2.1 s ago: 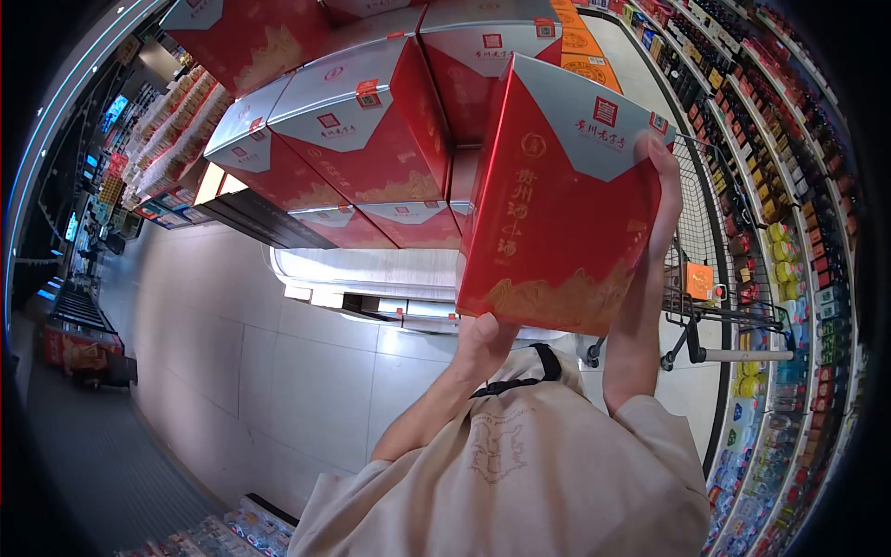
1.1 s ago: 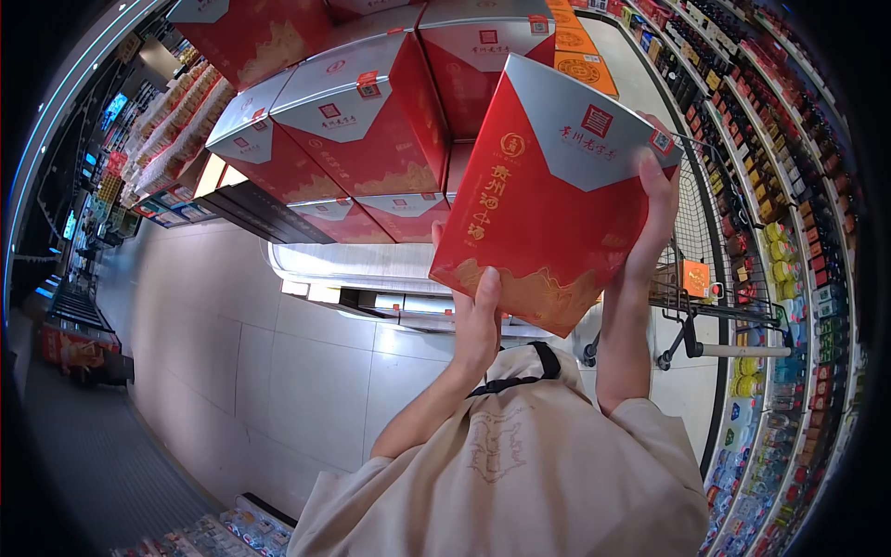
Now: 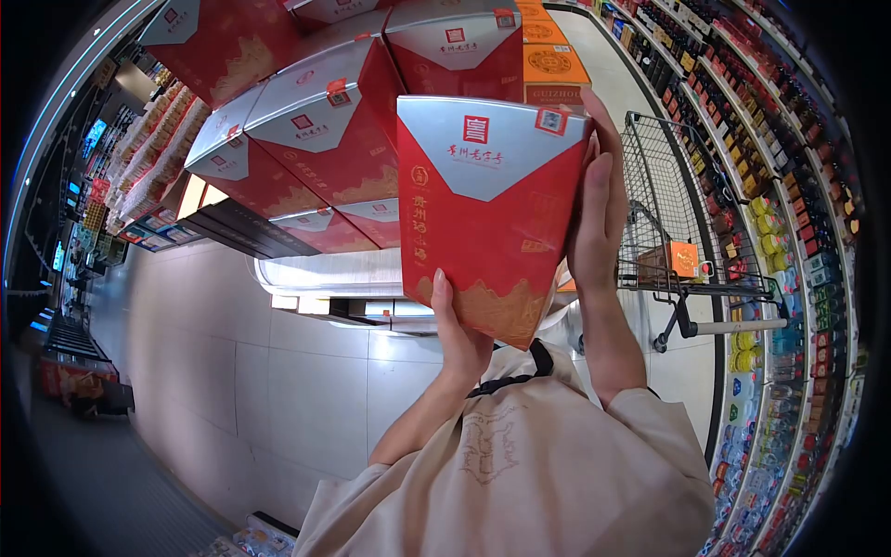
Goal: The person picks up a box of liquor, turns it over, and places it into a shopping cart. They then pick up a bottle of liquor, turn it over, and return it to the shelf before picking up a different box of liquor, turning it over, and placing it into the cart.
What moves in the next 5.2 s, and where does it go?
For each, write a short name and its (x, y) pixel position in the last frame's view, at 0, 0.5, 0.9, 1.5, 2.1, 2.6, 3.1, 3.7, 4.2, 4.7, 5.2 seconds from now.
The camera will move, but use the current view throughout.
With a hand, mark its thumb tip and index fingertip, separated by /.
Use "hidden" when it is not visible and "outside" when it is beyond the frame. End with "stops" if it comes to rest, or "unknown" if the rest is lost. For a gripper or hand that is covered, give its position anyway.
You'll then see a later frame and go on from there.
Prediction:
red and silver liquor box: (490, 216) (477, 229) (488, 234) (486, 193) (500, 214) (527, 329) (586, 414) (767, 355) (803, 293) (776, 243) (754, 232)
left hand: (433, 274)/(456, 251) (458, 274)/(501, 270) (450, 287)/(500, 277) (401, 251)/(447, 218) (421, 268)/(469, 235) (424, 348)/(475, 327) (484, 413)/(537, 398) (675, 366)/(698, 336) (759, 293)/(747, 278) (737, 224)/(735, 240) (726, 226)/(729, 227)
right hand: (600, 157)/(580, 103) (561, 159)/(503, 158) (600, 180)/(554, 163) (566, 153)/(544, 128) (582, 192)/(576, 146) (594, 400)/(605, 296) (627, 486)/(647, 403) (804, 402)/(779, 385) (847, 320)/(818, 300) (811, 233)/(791, 228) (780, 215)/(766, 209)

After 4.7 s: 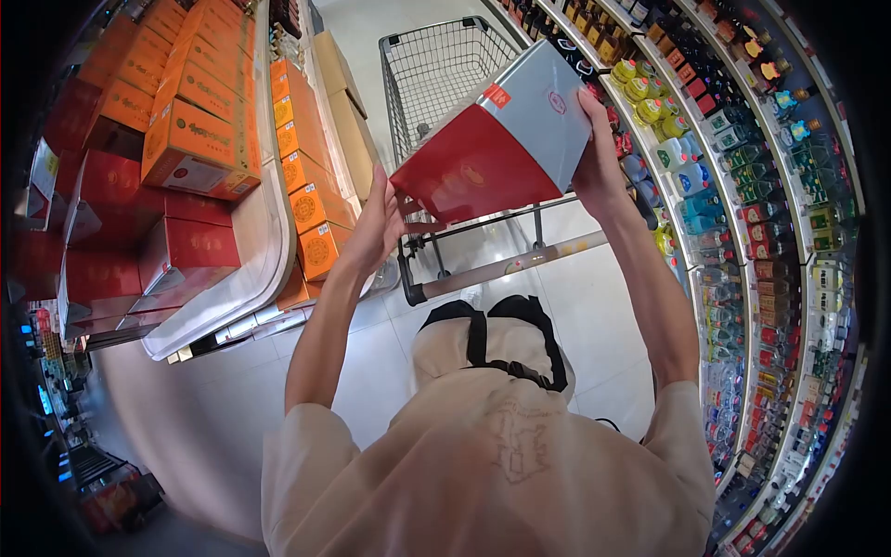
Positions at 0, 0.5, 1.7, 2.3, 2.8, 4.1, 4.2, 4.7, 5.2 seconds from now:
red and silver liquor box: (498, 142) (486, 131) (451, 124) (447, 136) (441, 135) (434, 168) (435, 172) (435, 181) (432, 185)
left hand: (373, 164)/(429, 166) (425, 147)/(456, 137) (407, 148)/(419, 149) (403, 154)/(414, 154) (400, 158)/(417, 147) (411, 188)/(422, 176) (414, 195)/(424, 183) (420, 207)/(425, 199) (421, 212)/(426, 211)
right hand: (585, 92)/(547, 98) (518, 87)/(503, 87) (477, 88)/(471, 91) (478, 104)/(471, 103) (454, 97)/(451, 97) (433, 135)/(435, 134) (433, 136)/(435, 138) (434, 151)/(436, 150) (432, 160)/(434, 155)

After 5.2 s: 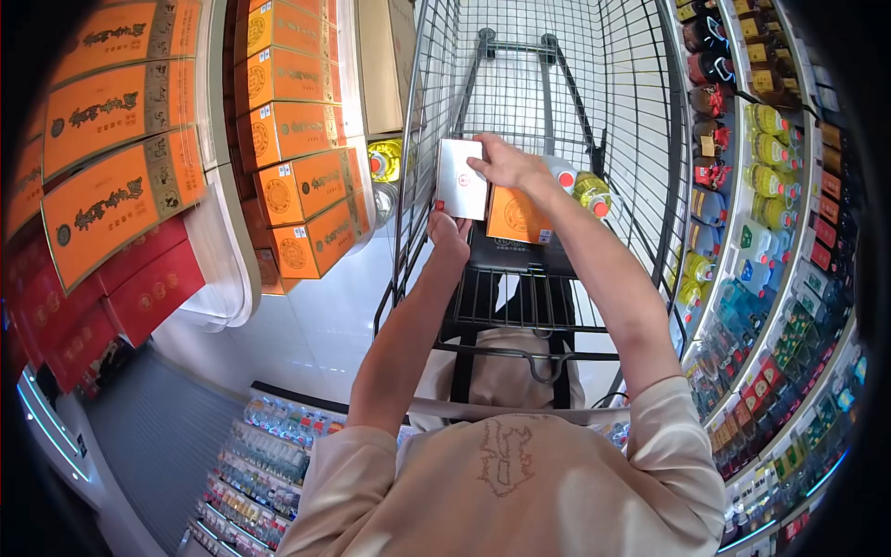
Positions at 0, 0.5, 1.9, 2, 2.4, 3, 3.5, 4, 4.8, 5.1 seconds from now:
wire shopping cart: (529, 156) (529, 156) (529, 156) (529, 156) (529, 156) (543, 161) (540, 75) outside outside hidden
left hand: (436, 209)/(444, 201) (434, 204)/(441, 196) (494, 219)/(479, 194) (473, 236)/(478, 217) (449, 421)/(452, 418) (468, 385)/(456, 388) (473, 306)/(456, 316) (494, 140)/(470, 168) outside outside
right hand: (468, 159)/(476, 141) (472, 167)/(471, 138) (532, 229)/(558, 186) (556, 256)/(577, 214) (574, 443)/(580, 427) (569, 401)/(587, 396) (595, 332)/(618, 321) (642, 207)/(665, 193) (693, 4)/outside outside

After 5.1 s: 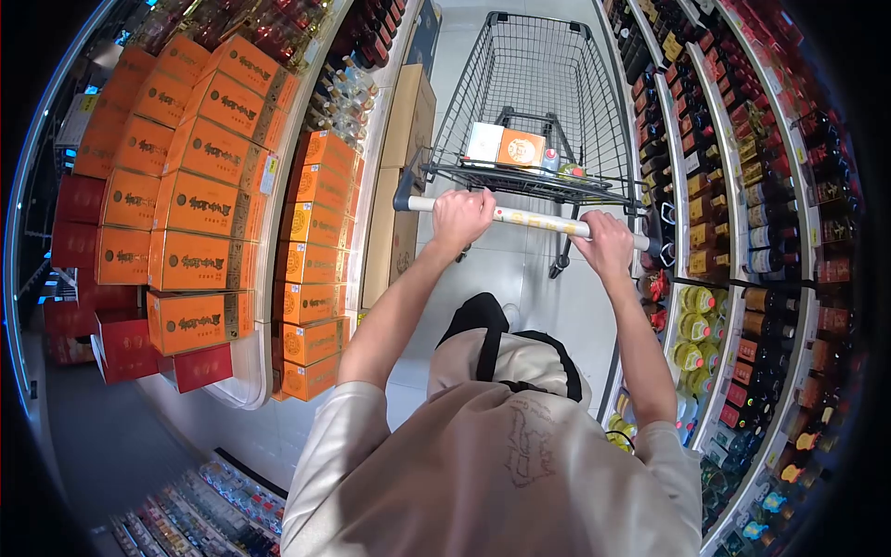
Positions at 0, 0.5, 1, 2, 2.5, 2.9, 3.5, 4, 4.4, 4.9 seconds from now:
wire shopping cart: (535, 123) (545, 87) (552, 52) (540, 14) (539, 7) (537, 9) (526, 8) stops
left hand: (488, 193)/(477, 209) (522, 122)/(514, 138) (538, 64)/(530, 76) outside/(523, 0) outside (506, 33)/(505, 35) (384, 49)/(372, 48) (365, 68)/(348, 74) (361, 72)/(350, 84) (358, 72)/(353, 81)
right hand: (574, 236)/(587, 226) (599, 160)/(612, 150) (605, 92)/(615, 87) (585, 20)/(588, 14) (579, 1)/outside outside outside (403, 12)/(400, 13) (401, 23)/(397, 23) (403, 25)/(400, 26)

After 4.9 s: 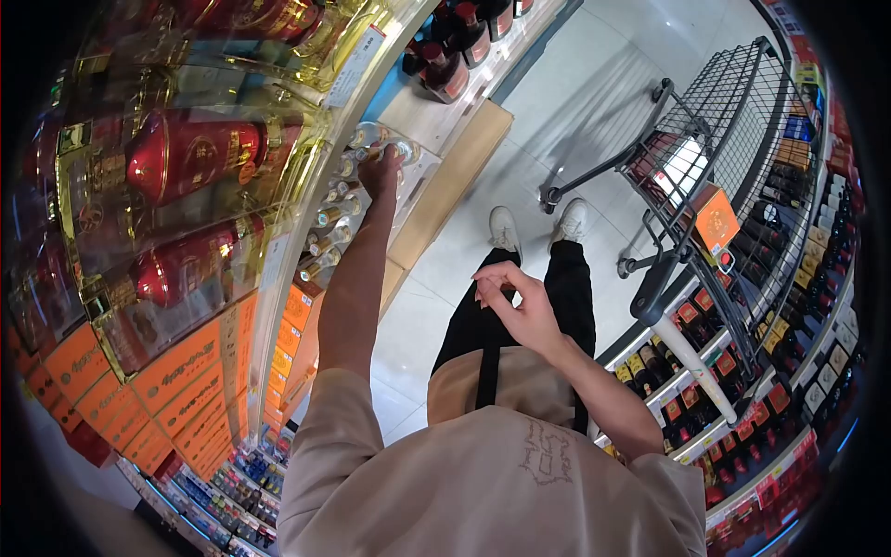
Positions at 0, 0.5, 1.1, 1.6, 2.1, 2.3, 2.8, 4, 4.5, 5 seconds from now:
clear liquor bottle with gold cap: (395, 152) (395, 156) (403, 261) (402, 284) (462, 267) (475, 265) (480, 272) (498, 280) (490, 276) (469, 253)
left hand: (392, 144)/(381, 141) (400, 157)/(387, 147) (376, 321)/(368, 284) (336, 414)/(346, 382) (408, 436)/(393, 343) (436, 436)/(378, 335) (439, 475)/(403, 320) (402, 554)/(419, 472) outside/(400, 464) (399, 492)/(360, 392)
right hand: (483, 288)/(478, 277) (500, 289)/(494, 282) (502, 230)/(489, 207) (503, 318)/(432, 361) (516, 388)/(423, 428) (510, 405)/(422, 453) (489, 417)/(405, 468) (484, 415)/(416, 451) (489, 396)/(421, 444) (544, 361)/(449, 391)

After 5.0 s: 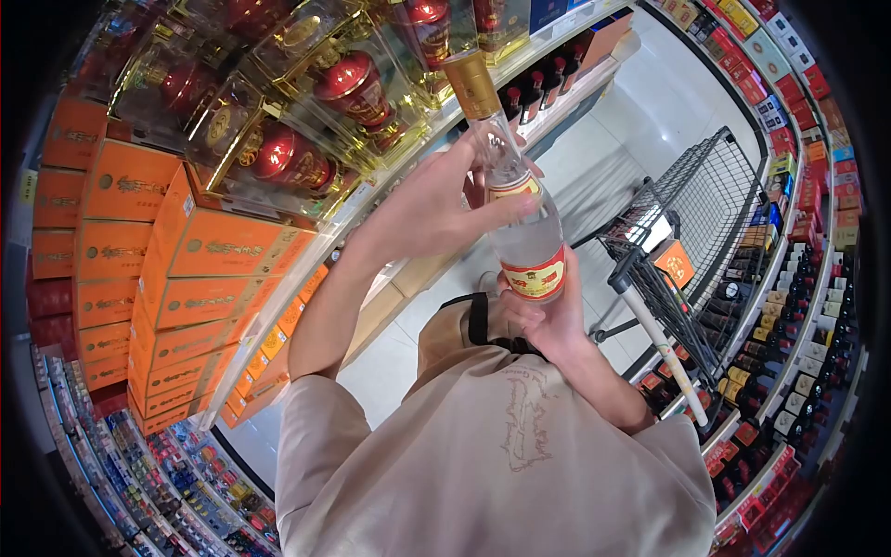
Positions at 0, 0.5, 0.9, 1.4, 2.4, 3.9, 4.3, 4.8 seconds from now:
clear liquor bottle with gold cap: (517, 202) (507, 208) (499, 210) (479, 186) (495, 239) (516, 261) (538, 256) (530, 244)
left hand: (528, 204)/(520, 152) (511, 206)/(507, 151) (489, 187)/(495, 153) (464, 121)/(480, 138) (506, 197)/(497, 187) (540, 217)/(515, 215) (577, 213)/(526, 183) (558, 205)/(508, 184)
right hand: (566, 241)/(504, 264) (590, 244)/(531, 248) (586, 246)/(537, 242) (548, 226)/(483, 257) (518, 253)/(479, 289) (523, 269)/(499, 316) (525, 291)/(502, 326) (505, 271)/(493, 304)

